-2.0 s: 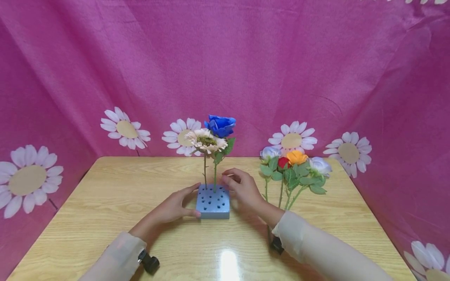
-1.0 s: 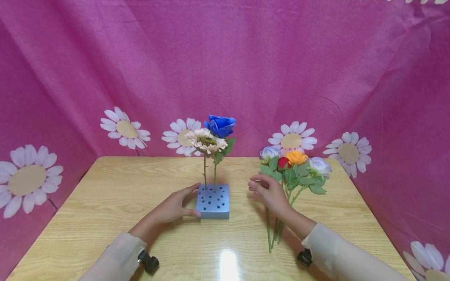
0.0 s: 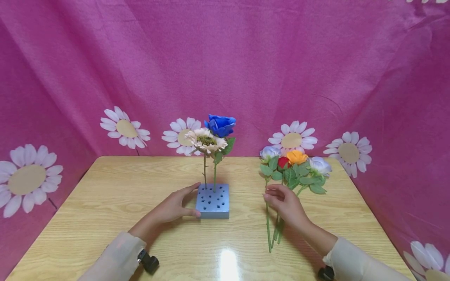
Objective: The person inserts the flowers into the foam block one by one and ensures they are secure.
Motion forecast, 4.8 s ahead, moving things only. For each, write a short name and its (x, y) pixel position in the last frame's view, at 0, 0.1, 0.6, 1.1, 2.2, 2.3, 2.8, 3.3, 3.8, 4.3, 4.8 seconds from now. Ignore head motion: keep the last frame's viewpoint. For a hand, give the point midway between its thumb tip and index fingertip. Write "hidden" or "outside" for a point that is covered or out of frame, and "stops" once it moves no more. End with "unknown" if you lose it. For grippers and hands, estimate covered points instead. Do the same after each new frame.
pale lavender rose with leafy stem: (267, 178) (267, 178) (267, 178) (267, 179) (265, 178) (265, 178) (265, 178) (262, 178) (259, 178) (258, 176) (257, 173)
right hand: (267, 189) (267, 190) (267, 198) (266, 201) (267, 198) (268, 196) (262, 196) (258, 196) (255, 201) stops

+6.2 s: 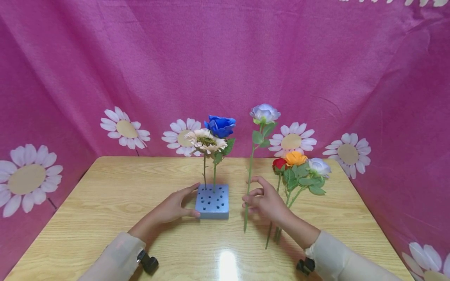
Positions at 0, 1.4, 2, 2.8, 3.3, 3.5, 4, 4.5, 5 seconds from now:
pale lavender rose with leafy stem: (252, 152) (245, 132) (244, 129) (239, 131) (236, 134) (235, 134) (233, 138) (231, 141) (231, 141)
right hand: (247, 187) (238, 172) (233, 169) (229, 168) (227, 171) (226, 172) (225, 177) (224, 180) (224, 181)

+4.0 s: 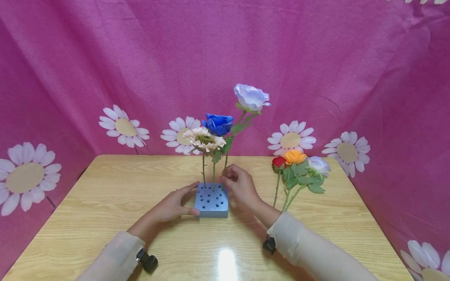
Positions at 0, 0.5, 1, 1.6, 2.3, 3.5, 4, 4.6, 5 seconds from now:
right hand: (224, 175) (223, 178) (223, 180) (224, 177) (240, 177) (267, 189) (275, 198) (274, 201) (272, 203)

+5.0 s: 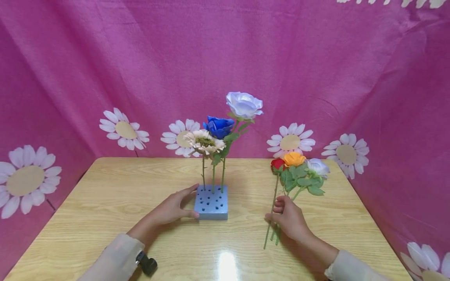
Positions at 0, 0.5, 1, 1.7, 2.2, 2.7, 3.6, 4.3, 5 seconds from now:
red rose with long stem: (276, 190) (275, 190) (274, 190) (273, 188) (269, 187) (266, 186) (261, 179) (261, 173) (265, 170)
right hand: (272, 205) (270, 204) (272, 202) (273, 199) (267, 193) (264, 193) (260, 196) (258, 197) (256, 202)

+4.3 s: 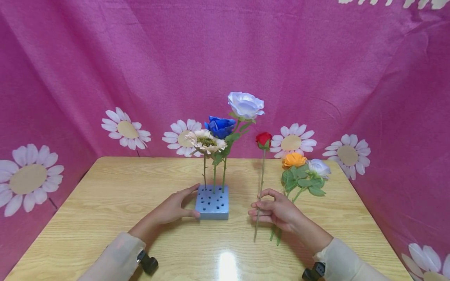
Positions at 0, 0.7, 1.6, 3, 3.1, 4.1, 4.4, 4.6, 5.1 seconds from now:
red rose with long stem: (262, 173) (267, 169) (263, 170) (227, 151) (224, 149) (224, 147) (222, 149) (220, 150) (215, 154)
right hand: (259, 197) (257, 202) (250, 206) (223, 190) (222, 189) (212, 181) (211, 180) (210, 181) (207, 184)

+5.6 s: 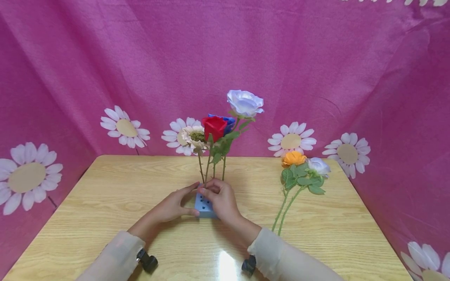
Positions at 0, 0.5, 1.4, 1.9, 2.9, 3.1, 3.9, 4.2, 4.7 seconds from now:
right hand: (204, 188) (203, 190) (206, 187) (212, 187) (228, 188) (232, 188) (251, 190) (258, 192) (272, 195)

